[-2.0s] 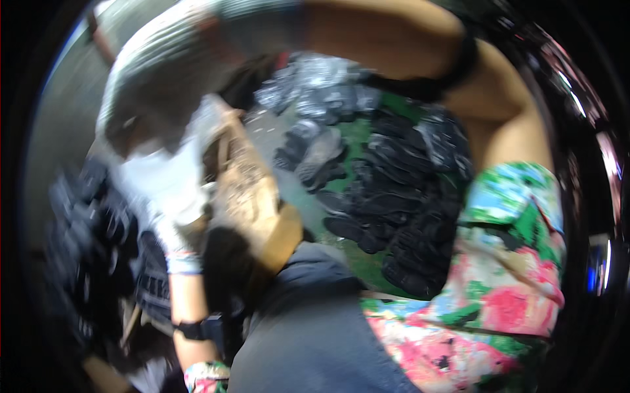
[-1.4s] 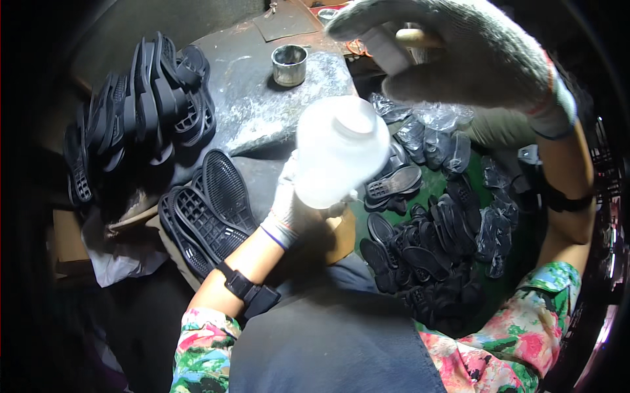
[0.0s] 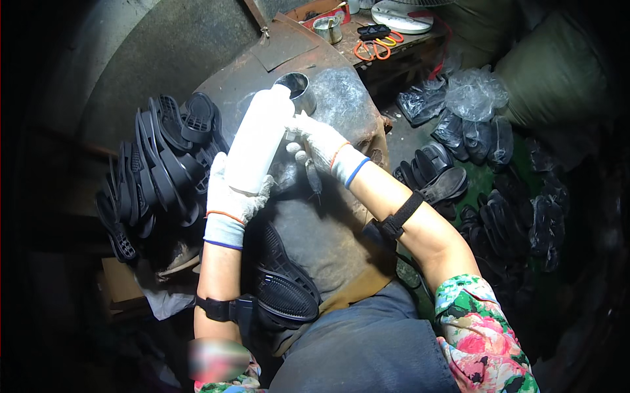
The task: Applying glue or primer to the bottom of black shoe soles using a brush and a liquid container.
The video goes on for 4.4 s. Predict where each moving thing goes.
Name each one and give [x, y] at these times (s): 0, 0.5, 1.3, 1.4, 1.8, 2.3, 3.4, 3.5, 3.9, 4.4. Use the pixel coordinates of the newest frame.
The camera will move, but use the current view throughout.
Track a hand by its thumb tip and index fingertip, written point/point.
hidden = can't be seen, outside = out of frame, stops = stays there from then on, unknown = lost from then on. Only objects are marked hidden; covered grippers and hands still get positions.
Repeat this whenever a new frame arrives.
white plastic bottle: [259, 140] [255, 140] [253, 138] [253, 137] [252, 137] [253, 136] [266, 157] [273, 168] [254, 216] [250, 230]
wooden-handled glue brush: [311, 173] [307, 178] [305, 179] [305, 180] [306, 179] [316, 184] [352, 127] [333, 120] [310, 196] [284, 199]
small white bottle cap: hidden hidden hidden hidden hidden hidden [311, 108] [299, 123] [285, 195] [269, 203]
left hand: [243, 157]/[260, 151] [215, 154]/[237, 146] [209, 148]/[236, 142] [208, 148]/[234, 142] [206, 146]/[232, 141] [205, 142]/[232, 140] [228, 190]/[257, 174] [223, 197]/[257, 182] [201, 220]/[229, 202] [204, 238]/[227, 224]
right hand: [287, 120]/[283, 126] [285, 121]/[284, 127] [284, 121]/[281, 125] [284, 121]/[281, 124] [283, 122]/[281, 127] [298, 124]/[292, 133] [317, 108]/[311, 90] [301, 153]/[278, 101] [297, 215]/[249, 184] [275, 227]/[266, 195]

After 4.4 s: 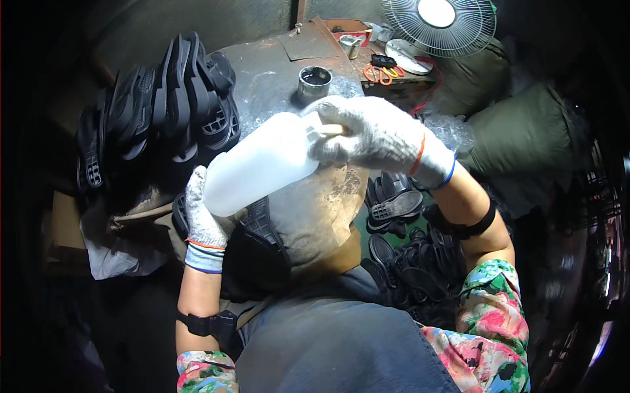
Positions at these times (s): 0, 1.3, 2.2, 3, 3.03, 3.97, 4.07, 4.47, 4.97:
white plastic bottle: [264, 163] [257, 158] [266, 121] [277, 66] [275, 67] [241, 43] [278, 23] [278, 40] [278, 40]
wooden-handled glue brush: [331, 130] hidden [324, 71] hidden hidden hidden hidden outside [357, 73]
small white bottle cap: [315, 130] hidden hidden hidden hidden hidden [282, 0] [278, 7] hidden
left hand: [196, 170]/[224, 162] [208, 178]/[239, 173] [213, 151]/[246, 139] [201, 109]/[220, 91] [201, 110]/[216, 91] [166, 182]/[164, 157] [166, 214]/[165, 195] [172, 265]/[172, 253] [239, 235]/[240, 221]
right hand: [317, 150]/[310, 125] [267, 109]/[275, 87] [274, 59]/[279, 61] [336, 5]/[332, 11] [333, 5]/[331, 11] [261, 110]/[281, 92] outside [292, 7]/[300, 1] [365, 69]/[360, 64]

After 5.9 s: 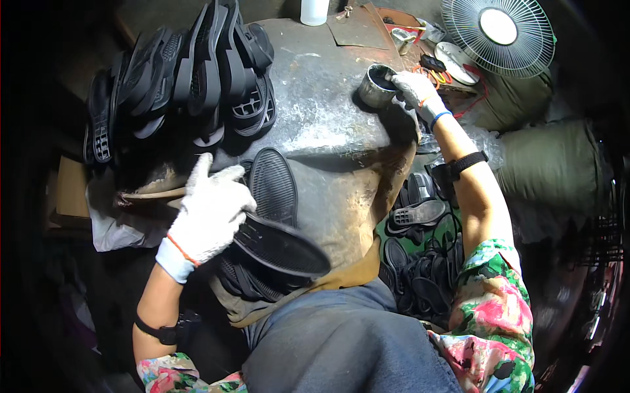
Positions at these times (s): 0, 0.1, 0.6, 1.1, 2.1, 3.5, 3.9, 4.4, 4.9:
wooden-handled glue brush: [397, 80] [421, 77] [415, 66] [392, 73] [398, 85] [392, 134] [369, 158] [369, 119] [378, 136]
black shoe sole: [268, 244] [283, 204] [293, 163] [298, 160] [314, 160] [324, 163] [331, 193] [326, 181] [317, 187]
left hand: [240, 215]/[249, 207] [232, 200]/[242, 188] [270, 187]/[295, 162] [262, 162]/[317, 164] [287, 152]/[325, 159] [313, 169]/[327, 151] [305, 184]/[338, 186] [303, 171]/[338, 173] [300, 179]/[327, 180]
right hand: [399, 84]/[397, 87] [420, 74]/[418, 69] [426, 74]/[421, 64] [386, 78]/[390, 69] [405, 84]/[399, 79] [381, 140]/[383, 128] [360, 156]/[355, 144] [357, 124]/[363, 117] [376, 138]/[371, 139]

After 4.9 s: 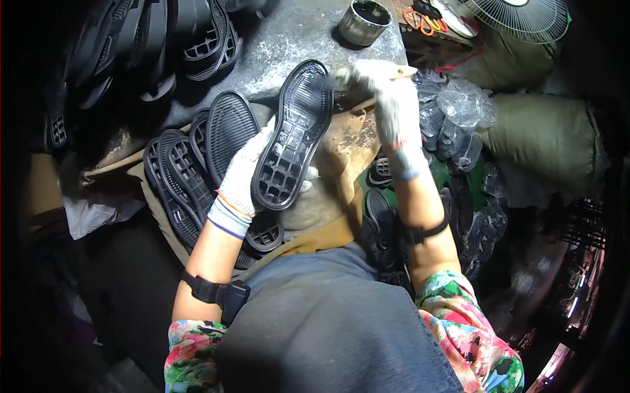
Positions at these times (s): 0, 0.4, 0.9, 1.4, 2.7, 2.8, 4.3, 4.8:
wooden-handled glue brush: [362, 78] [340, 88] [331, 100] [315, 147] [248, 163] [249, 166] [358, 36] [263, 94]
black shoe sole: [293, 136] [289, 135] [289, 132] [269, 125] [189, 106] [181, 112] [167, 235] hidden
left hand: [267, 129]/[299, 129] [260, 128]/[293, 129] [261, 126]/[298, 131] [243, 126]/[285, 120] [162, 136]/[185, 114] [162, 148]/[187, 120] [144, 239]/[164, 233] [110, 233]/[106, 221]
right hand: [359, 79]/[353, 80] [329, 93]/[322, 85] [324, 103]/[321, 92] [299, 157]/[299, 139] [226, 192]/[226, 175] [230, 190]/[231, 177] [372, 50]/[361, 26] [286, 95]/[274, 69]

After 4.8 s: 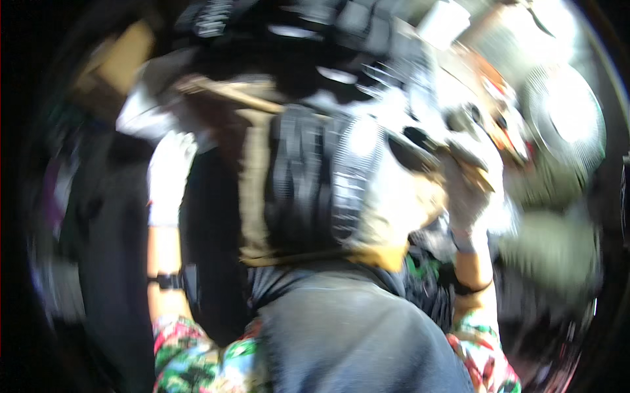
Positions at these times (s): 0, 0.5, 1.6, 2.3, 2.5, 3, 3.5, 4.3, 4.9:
wooden-handled glue brush: [451, 155] [526, 182] [517, 146] [475, 145] [461, 158] [440, 207] [484, 182] [459, 162] [450, 160]
black shoe sole: [352, 179] [352, 179] [412, 141] [383, 178] [385, 176] [393, 152] [386, 179] [376, 194] [373, 190]
left hand: [200, 140]/[203, 128] [364, 198]/[348, 191] [399, 121]/[433, 145] [386, 156]/[410, 176] [381, 150]/[412, 177] [399, 147]/[413, 140] [398, 187]/[415, 177] [374, 171]/[403, 189] [372, 173]/[398, 185]
right hand: [458, 164]/[469, 149] [522, 184]/[529, 175] [524, 161]/[517, 144] [477, 145]/[476, 136] [463, 156]/[459, 147] [428, 207]/[431, 198] [480, 179]/[483, 173] [449, 161]/[453, 162] [448, 158]/[450, 156]

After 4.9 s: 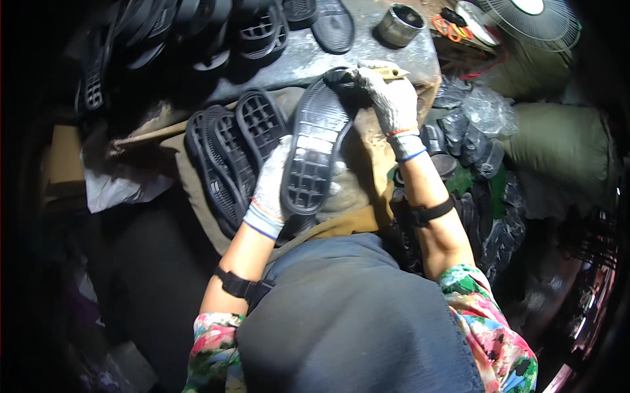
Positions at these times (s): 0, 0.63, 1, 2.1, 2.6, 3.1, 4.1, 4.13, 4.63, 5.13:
wooden-handled glue brush: [366, 75] [338, 104] [339, 185] [369, 96] [399, 135] [402, 113] [367, 75] [367, 75] [345, 88] [343, 176]
black shoe sole: [318, 142] [312, 137] [302, 109] [291, 118] [286, 176] [303, 148] [321, 139] [320, 141] [312, 140] [310, 122]
left hand: [285, 141]/[320, 136] [276, 133]/[314, 126] [269, 111]/[317, 101] [254, 149]/[276, 132] [274, 206]/[284, 188] [267, 152]/[321, 163] [291, 144]/[325, 141] [292, 145]/[325, 141] [287, 145]/[320, 141] [290, 125]/[322, 116]
right hand: [360, 75]/[364, 70] [332, 109]/[332, 95] [328, 194]/[326, 177] [341, 113]/[358, 105] [381, 143]/[386, 126] [386, 110]/[377, 87] [359, 75]/[359, 70] [356, 77]/[356, 72] [338, 88]/[339, 83] [329, 180]/[328, 163]

